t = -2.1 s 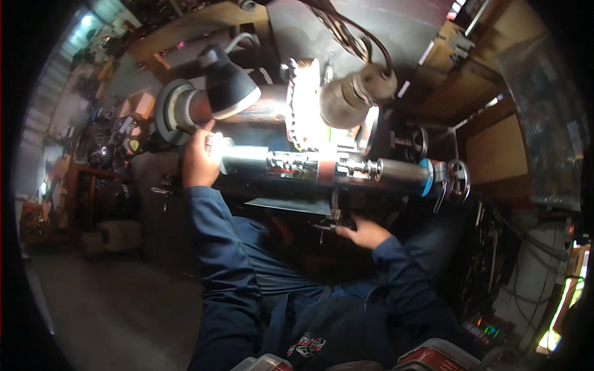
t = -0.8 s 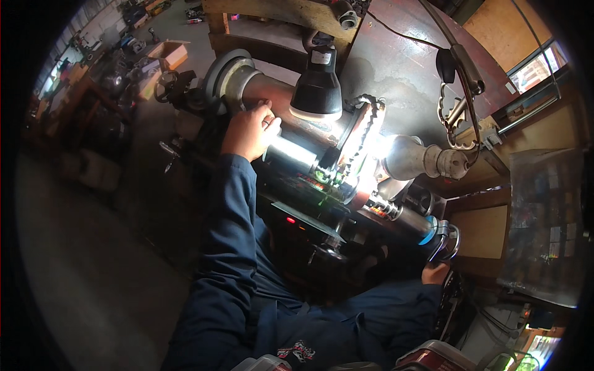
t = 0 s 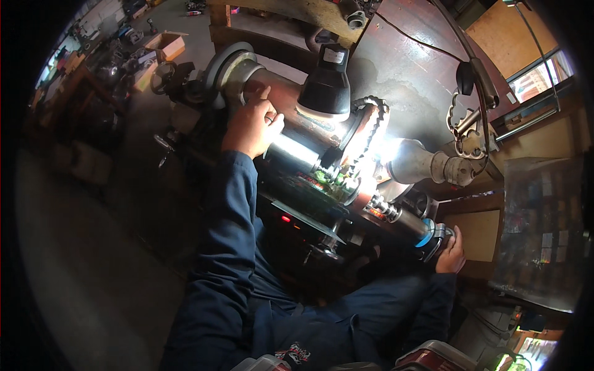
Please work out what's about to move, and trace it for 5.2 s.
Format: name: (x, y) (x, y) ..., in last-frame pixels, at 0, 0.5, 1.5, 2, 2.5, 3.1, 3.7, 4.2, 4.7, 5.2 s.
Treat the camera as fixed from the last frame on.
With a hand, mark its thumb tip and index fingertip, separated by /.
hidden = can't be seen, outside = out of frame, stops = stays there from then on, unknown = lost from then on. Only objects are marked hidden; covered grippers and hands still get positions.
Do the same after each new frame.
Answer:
left hand: (278, 118)/(273, 104) (275, 118)/(270, 92) (276, 117)/(270, 106) (277, 117)/(270, 92) (273, 118)/(262, 118) (269, 120)/(262, 116) (274, 118)/(268, 104) (278, 118)/(270, 96) (277, 117)/(269, 109) (311, 221)/(305, 222)
right hand: (453, 238)/(458, 227) (442, 232)/(438, 230) (451, 228)/(446, 228) (449, 252)/(451, 244) unknown

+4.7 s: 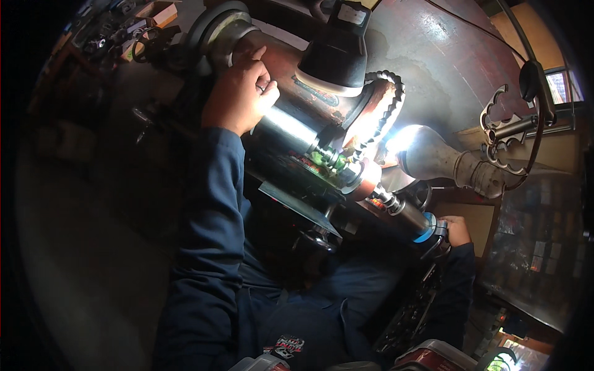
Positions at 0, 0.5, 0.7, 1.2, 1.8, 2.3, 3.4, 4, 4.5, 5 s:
grey cloth rag: hidden hidden hidden hidden hidden hidden (424, 314) (423, 299) (443, 323) (426, 238)
rocking steel cradle with camshaft: (365, 181) (366, 186) (366, 186) (366, 186) (366, 186) (366, 186) (268, 108) (264, 123) (296, 166) (326, 194)
left hand: (271, 82)/(262, 73) (305, 210)/(298, 210) (312, 242)/(303, 216) (304, 234)/(305, 209) (303, 234)/(308, 209) (291, 238)/(291, 216) (203, 51)/(211, 50) (201, 71)/(214, 61) (203, 99)/(213, 87) (233, 115)/(232, 104)
right hand: (441, 222)/(437, 221) (429, 211)/(429, 212) (428, 211)/(427, 212) (427, 209)/(424, 210) (426, 204)/(425, 209) (422, 203)/(421, 202) (392, 350)/(393, 351) (421, 312)/(422, 315) (442, 325)/(450, 325) (427, 261)/(444, 238)

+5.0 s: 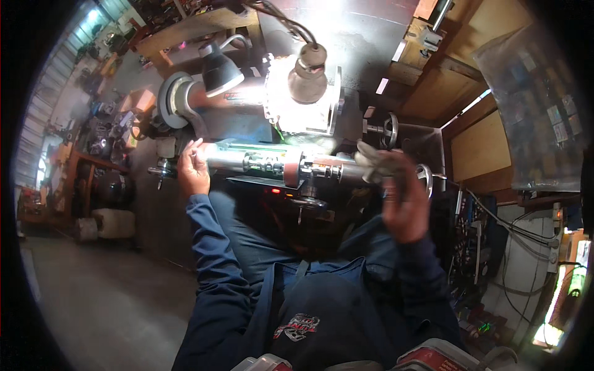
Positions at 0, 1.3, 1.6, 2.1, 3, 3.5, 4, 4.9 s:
grey cloth rag: (373, 162) (325, 163) (331, 151) (340, 191) (327, 203) (342, 173) (338, 178) (327, 164)
left hand: (199, 149)/(198, 143) (202, 150)/(199, 147) (201, 148)/(199, 146) (337, 198)/(324, 179) (311, 164)/(312, 161) (340, 181)/(339, 167) (323, 174)/(316, 169) (325, 152)/(319, 135)
right hand: (387, 183)/(393, 154) (335, 178)/(326, 144) (335, 177)/(325, 154) (357, 178)/(349, 165) (345, 220)/(341, 215) (376, 164)/(373, 171) (358, 191)/(361, 164) (355, 170)/(348, 138)

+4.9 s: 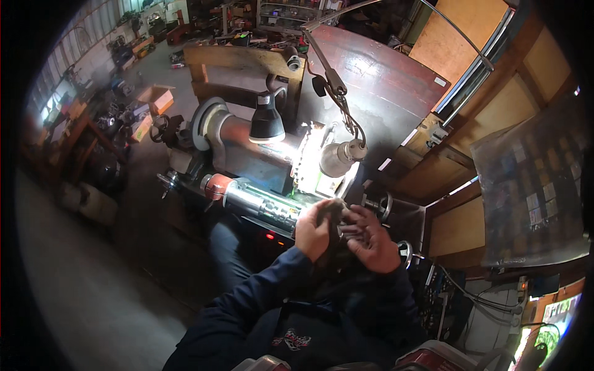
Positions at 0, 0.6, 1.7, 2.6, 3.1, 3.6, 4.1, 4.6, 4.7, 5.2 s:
grey cloth rag: (332, 227) (346, 219) (344, 219) (339, 217) stops
left hand: (332, 217)/(329, 202) (336, 195)/(346, 195) (333, 194)/(341, 195) (327, 186)/(335, 185) (324, 187)/(334, 185) (325, 202)/(331, 200) (325, 184)/(343, 187) (324, 185)/(342, 191) stops
right hand: (355, 236)/(355, 211) (365, 169)/(358, 173) (366, 167)/(360, 161) (348, 188)/(357, 165) (352, 176)/(354, 167) (355, 176)/(353, 170) (356, 169)/(338, 176) (354, 168)/(340, 183) (354, 173)/(349, 176) (353, 169)/(340, 178)

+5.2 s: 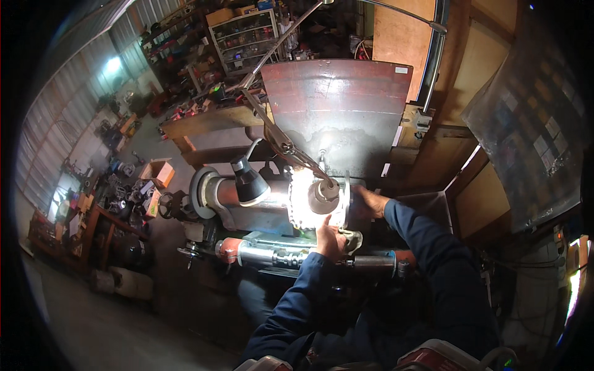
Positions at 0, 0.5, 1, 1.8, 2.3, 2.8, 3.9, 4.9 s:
grey cloth rag: (351, 241) (350, 242) (350, 242) (348, 242) (351, 241) (350, 242) (487, 292) hidden
rocking steel cradle with camshaft: hidden hidden hidden hidden hidden hidden (342, 270) (312, 261)
left hand: (328, 215)/(348, 216) (329, 214)/(348, 216) (327, 214)/(346, 215) (326, 215)/(345, 218) (331, 214)/(350, 213) (326, 217)/(346, 217) (357, 347)/(379, 326) (231, 241)/(231, 237)
right hand: (352, 189)/(344, 201) (348, 189)/(339, 203) (349, 192)/(340, 202) (348, 203)/(349, 185) (352, 190)/(347, 191) (349, 189)/(341, 202) (486, 289)/(493, 288) (426, 244)/(427, 235)

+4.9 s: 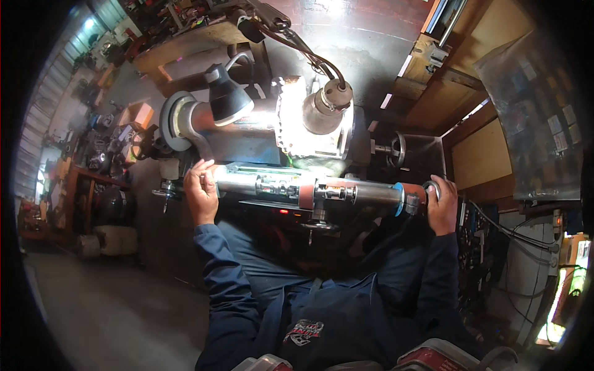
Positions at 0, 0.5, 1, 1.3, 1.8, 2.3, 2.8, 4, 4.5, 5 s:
large chrome spindle handwheel: (432, 196) (433, 181) (434, 178) (434, 178) (434, 178) (433, 176) (434, 178) (435, 179) (433, 173) (434, 168)
rocking steel cradle with camshaft: (306, 193) (309, 172) (309, 173) (308, 172) (309, 171) (309, 168) stops
left hand: (209, 172)/(209, 167) (213, 145)/(211, 139) (216, 145)/(212, 147) (215, 145)/(211, 145) (215, 142)/(212, 127) (219, 138)/(213, 141) (220, 136)/(213, 139) (221, 136)/(216, 133) (221, 136)/(216, 136) (224, 131)/(218, 134)
right hand: (433, 188)/(434, 178) (431, 184)/(442, 166) (342, 194)/(343, 170) (345, 204)/(344, 187) (452, 170)/(462, 153) (437, 179)/(444, 163) (429, 192)/(442, 183) (420, 194)/(437, 187) (435, 180)/(448, 165) (438, 159)/(438, 150)

